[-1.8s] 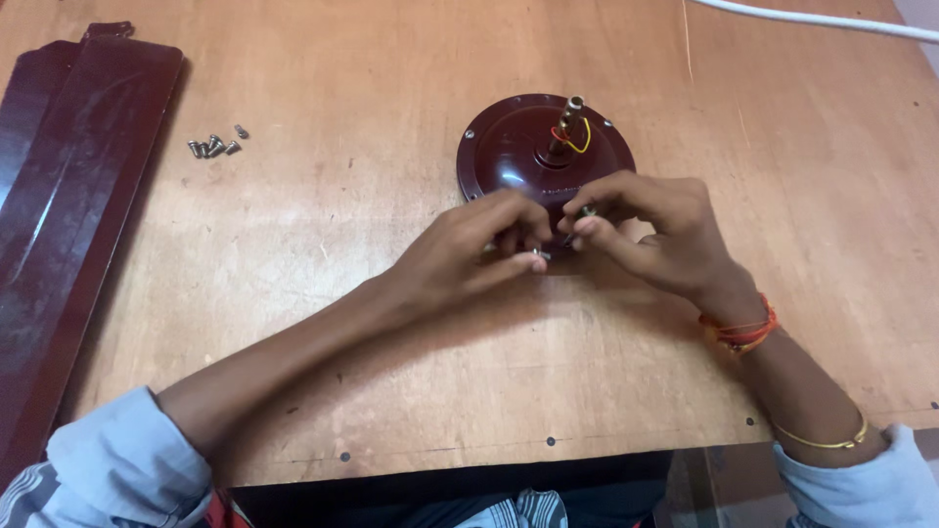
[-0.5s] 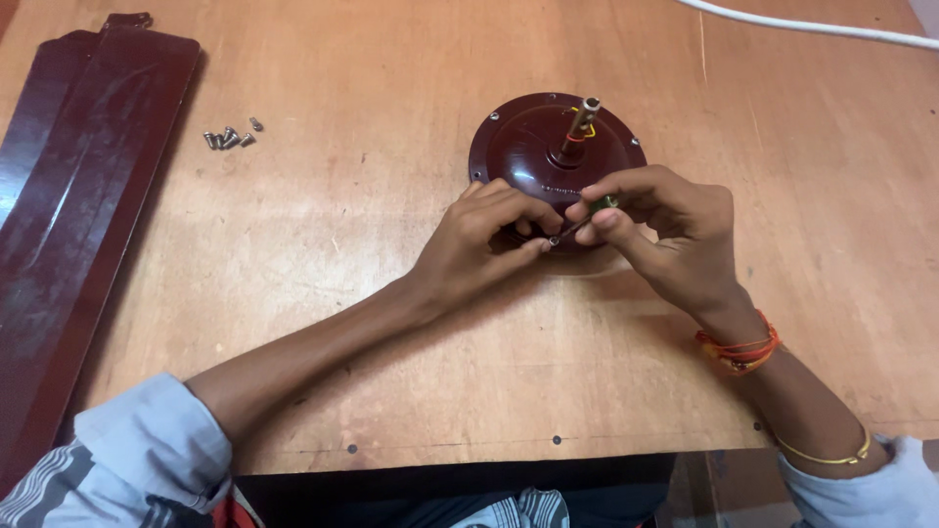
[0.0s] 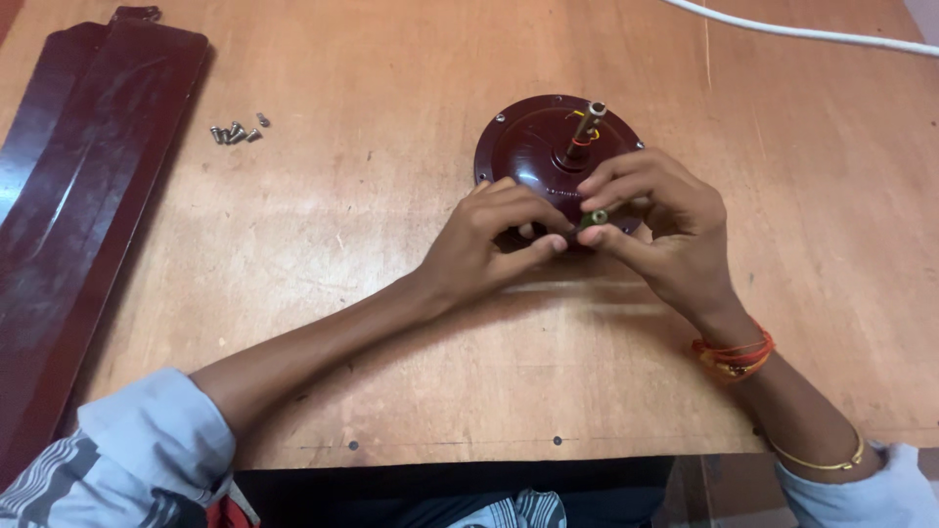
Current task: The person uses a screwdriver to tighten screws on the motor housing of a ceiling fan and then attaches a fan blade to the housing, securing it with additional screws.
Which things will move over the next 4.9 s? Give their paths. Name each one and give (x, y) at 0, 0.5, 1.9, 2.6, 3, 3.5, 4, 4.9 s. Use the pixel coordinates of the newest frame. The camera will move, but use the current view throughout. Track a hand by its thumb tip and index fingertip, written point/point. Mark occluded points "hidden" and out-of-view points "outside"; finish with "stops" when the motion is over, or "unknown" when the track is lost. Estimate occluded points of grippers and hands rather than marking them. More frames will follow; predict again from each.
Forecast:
right hand: (586, 227)/(590, 198) (578, 223)/(586, 196) (584, 228)/(567, 206) (582, 229)/(574, 199) (578, 227)/(575, 212) (572, 214)/(596, 203) (599, 223)/(572, 216) (600, 209)/(579, 204)

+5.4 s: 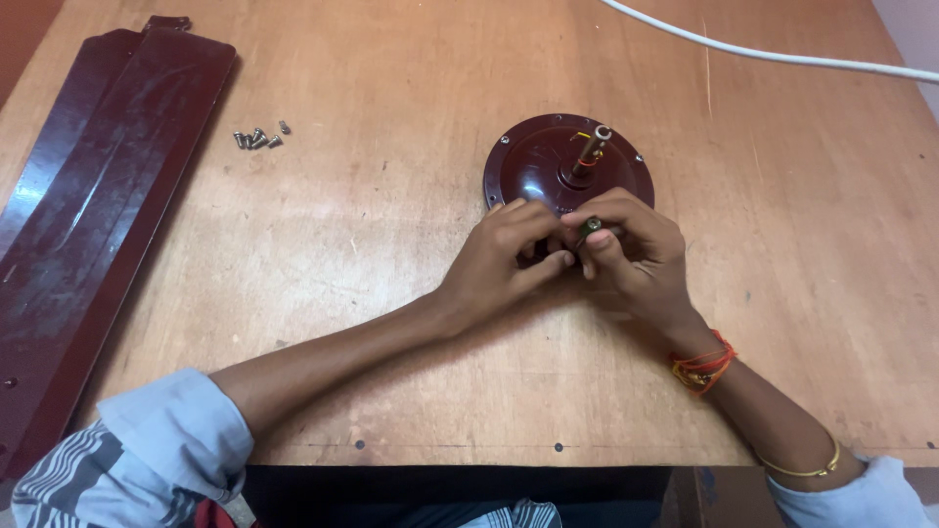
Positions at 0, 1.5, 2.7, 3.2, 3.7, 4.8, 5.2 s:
green-handled screwdriver: (587, 232) (601, 217) (596, 216) (598, 213) (601, 213) (611, 235) (629, 192)
left hand: (569, 262)/(564, 242) outside unknown
right hand: (593, 230)/(572, 219) (617, 198)/(584, 201) (610, 196)/(580, 201) (613, 195)/(582, 200) (614, 196)/(584, 200) (618, 237)/(597, 233) (628, 196)/(624, 188)

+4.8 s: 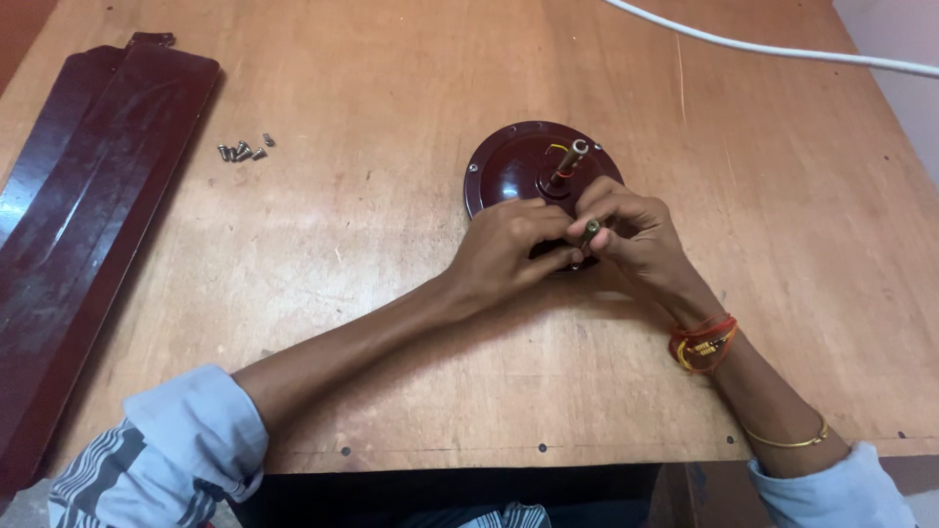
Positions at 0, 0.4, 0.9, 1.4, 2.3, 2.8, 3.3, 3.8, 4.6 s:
green-handled screwdriver: (588, 235) (604, 193) (603, 196) (589, 217) (590, 220) (617, 187) (580, 215) (556, 226) (549, 227)
left hand: (577, 257)/(578, 245) (571, 231)/(577, 209) (498, 233)/(521, 208) (492, 229)/(519, 206) (497, 243)/(518, 214) (457, 201)/(481, 185) (492, 230)/(506, 204) (499, 237)/(509, 209) (501, 235)/(515, 216)
right hand: (594, 236)/(575, 234) (603, 197)/(599, 190) (619, 191)/(612, 172) (601, 209)/(588, 195) (593, 214)/(591, 204) (613, 187)/(613, 173) (598, 211)/(588, 195) (574, 223)/(557, 212) (559, 225)/(552, 205)

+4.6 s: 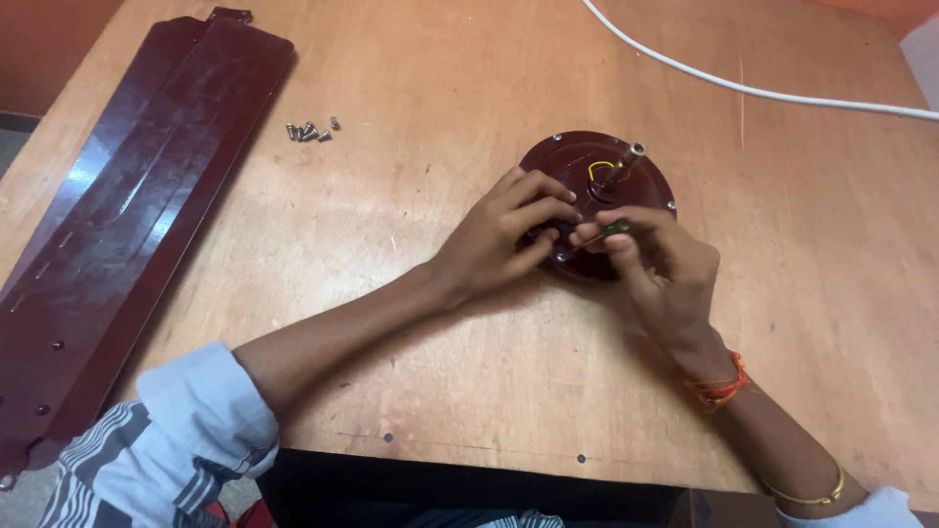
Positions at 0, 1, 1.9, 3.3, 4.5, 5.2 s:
green-handled screwdriver: (605, 233) (648, 229) (659, 223) (634, 216) (344, 104) (327, 127)
maroon fan blade: (161, 208) (155, 220) (141, 146) (426, 34) (430, 22) (419, 18)
left hand: (552, 236)/(569, 219) (246, 187)/(179, 159) (74, 57)/(101, 66) (425, 37)/(392, 11) (445, 80)/(435, 50) (439, 67)/(435, 58)
right hand: (616, 232)/(610, 211) (616, 230)/(635, 198) (614, 234)/(633, 206) (597, 261)/(616, 187) (352, 114)/(341, 99) (350, 125)/(351, 118)

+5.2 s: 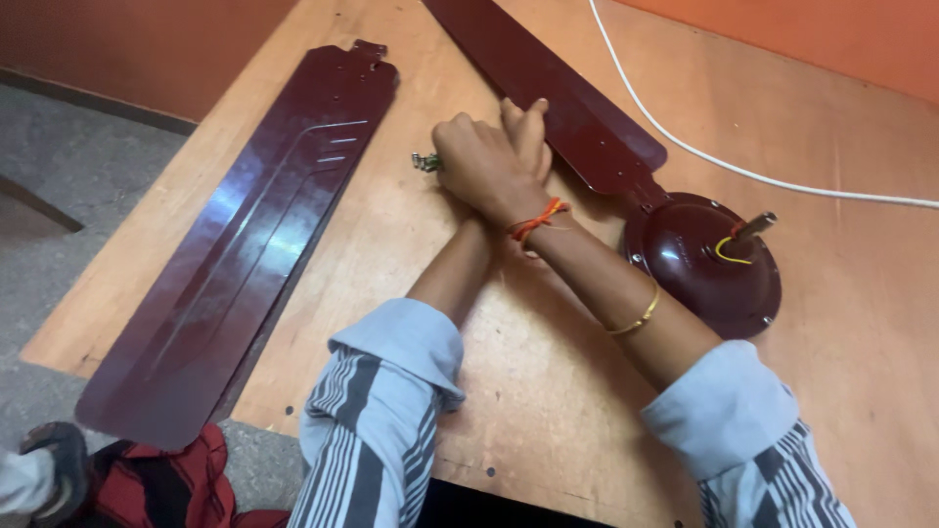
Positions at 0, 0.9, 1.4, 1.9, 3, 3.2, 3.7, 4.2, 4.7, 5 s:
green-handled screwdriver: (433, 163) (648, 284) (693, 162) (681, 168) (660, 174) (660, 176) (661, 173) (661, 171) (605, 363) (634, 306)
maroon fan blade: (540, 81) (550, 101) (537, 89) (535, 92) (530, 95) stops
small silver screw: hidden hidden (667, 180) (659, 189) hidden hidden hidden hidden (657, 196) (657, 196)
left hand: (538, 122)/(532, 114) (535, 109)/(517, 84) (534, 110)/(510, 81) (529, 108)/(506, 83) (524, 108)/(496, 90) (523, 108)/(494, 90) (524, 110)/(498, 91) (525, 110)/(499, 90) (523, 113)/(496, 93) (519, 110)/(488, 94)
right hand: (454, 164)/(456, 158) (641, 287)/(641, 270) (679, 177)/(673, 167) (671, 190)/(670, 176) (658, 190)/(671, 188) (654, 189)/(680, 187) (657, 185)/(685, 192) (644, 189)/(681, 191) (605, 354)/(599, 340) (624, 308)/(625, 287)

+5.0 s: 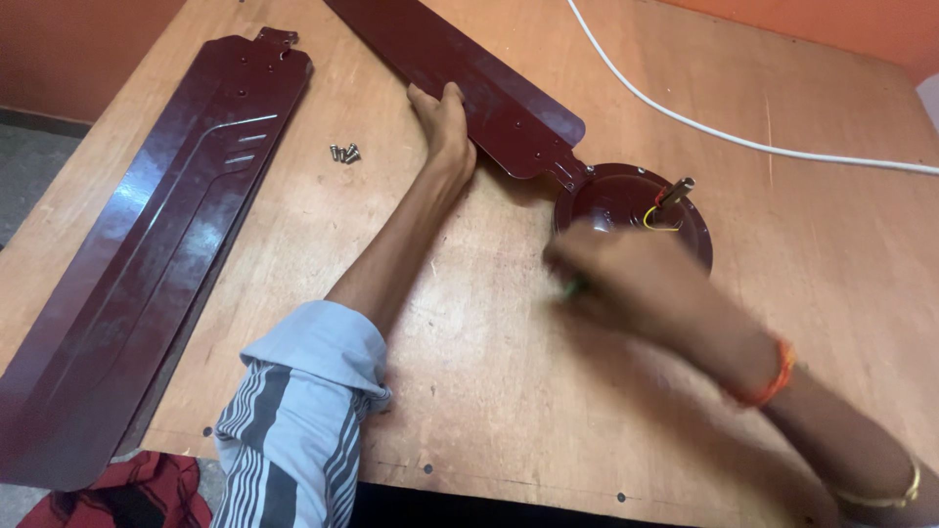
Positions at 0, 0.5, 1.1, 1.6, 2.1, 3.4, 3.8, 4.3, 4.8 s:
green-handled screwdriver: (572, 287) (582, 156) (571, 166) (572, 158) (567, 163) (616, 111) (623, 138) (617, 139) (614, 137)
maroon fan blade: (459, 75) (455, 76) (453, 79) (442, 77) (439, 79) (466, 87) stops
left hand: (452, 89)/(418, 73) (449, 90)/(416, 75) (449, 90)/(417, 75) (450, 94)/(418, 78) (447, 99)/(406, 93) outside/(637, 517) outside outside outside
right hand: (563, 290)/(562, 268) (586, 174)/(576, 161) (571, 180)/(575, 171) (569, 175)/(581, 170) (561, 182)/(573, 175) (632, 84)/(618, 100) (637, 102)/(629, 113) (629, 104)/(619, 114) (629, 105)/(618, 109)

